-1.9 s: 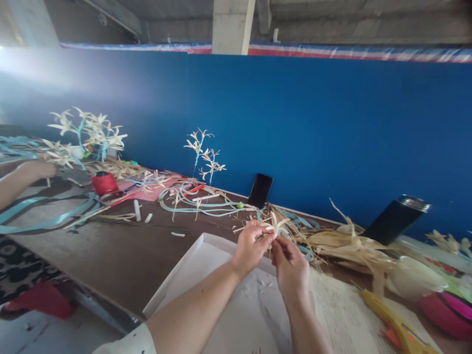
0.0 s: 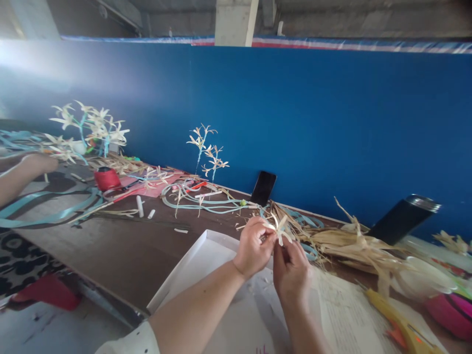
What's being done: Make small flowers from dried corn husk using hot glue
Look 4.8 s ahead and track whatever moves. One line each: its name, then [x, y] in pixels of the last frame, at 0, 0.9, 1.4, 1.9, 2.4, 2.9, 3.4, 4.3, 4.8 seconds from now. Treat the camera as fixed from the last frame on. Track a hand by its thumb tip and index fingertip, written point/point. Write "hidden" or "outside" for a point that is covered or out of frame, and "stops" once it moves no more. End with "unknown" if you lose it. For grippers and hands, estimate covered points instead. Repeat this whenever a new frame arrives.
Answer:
small corn husk flower: [279, 230] [280, 230] [280, 231] [280, 231] [280, 232] [279, 232] [280, 232] [288, 238] [287, 237]
left hand: [276, 233]/[279, 240] [280, 235]/[280, 242] [281, 234]/[280, 242] [280, 235]/[280, 243] [278, 236]/[279, 243] [279, 237]/[281, 244] [279, 237]/[281, 243] [285, 241]/[289, 238] [287, 244]/[291, 235]
right hand: [278, 243]/[274, 242] [279, 243]/[277, 240] [279, 243]/[277, 242] [278, 243]/[276, 242] [278, 244]/[277, 242] [278, 245]/[277, 243] [280, 245]/[277, 243] [287, 244]/[283, 241] [290, 245]/[287, 241]

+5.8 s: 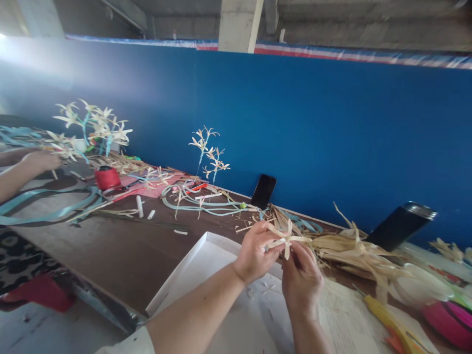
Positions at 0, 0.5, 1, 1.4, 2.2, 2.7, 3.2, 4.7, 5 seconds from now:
small corn husk flower: [288, 239] [287, 239] [282, 228] [279, 227] [287, 239] [283, 238] [288, 253] [289, 244] [290, 244]
left hand: [286, 244]/[290, 240] [287, 243]/[290, 241] [287, 238]/[285, 241] [284, 235]/[285, 238] [287, 247]/[287, 250] [278, 245]/[285, 247] [283, 261]/[289, 263] [283, 256]/[286, 255] [283, 255]/[286, 256]
right hand: [287, 248]/[284, 244] [287, 248]/[284, 245] [285, 249]/[284, 236] [284, 248]/[287, 234] [287, 245]/[287, 238] [306, 247]/[297, 234] [310, 240]/[285, 246] [295, 243]/[295, 242] [295, 244]/[294, 243]

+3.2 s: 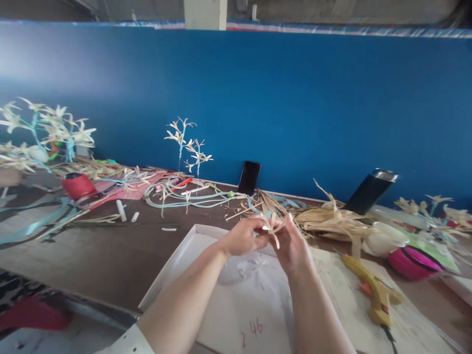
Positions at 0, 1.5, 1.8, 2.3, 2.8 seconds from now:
small corn husk flower: [271, 230] [273, 222] [273, 222] [274, 221] [269, 217]
left hand: [268, 238]/[273, 239] [268, 234]/[271, 232] [268, 233]/[271, 233] [268, 233]/[271, 229] [269, 225]/[269, 225]
right hand: [289, 215]/[268, 224] [278, 220]/[278, 220] [278, 221]/[277, 220] [278, 220]/[278, 220] [293, 216]/[284, 214]

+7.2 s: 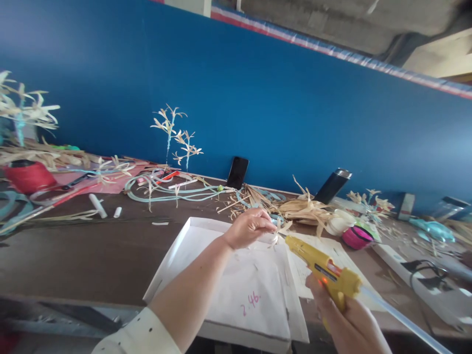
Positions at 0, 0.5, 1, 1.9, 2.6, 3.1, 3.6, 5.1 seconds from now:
right hand: [309, 280]/[313, 304] [308, 279]/[323, 313] [305, 278]/[319, 310] [301, 278]/[312, 304] [309, 282]/[315, 300] [307, 281]/[313, 296] unknown

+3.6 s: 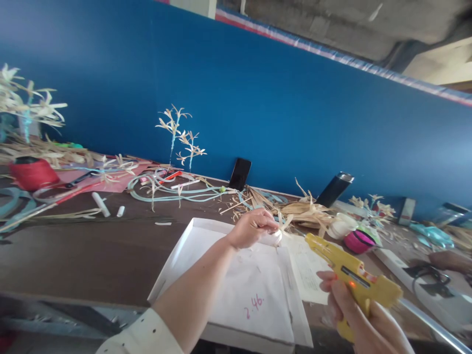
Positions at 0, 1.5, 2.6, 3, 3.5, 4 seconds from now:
small corn husk flower: [282, 228] [282, 230] [271, 220] stops
left hand: [276, 229]/[280, 231] [281, 231]/[280, 234] [271, 219]/[271, 220] stops

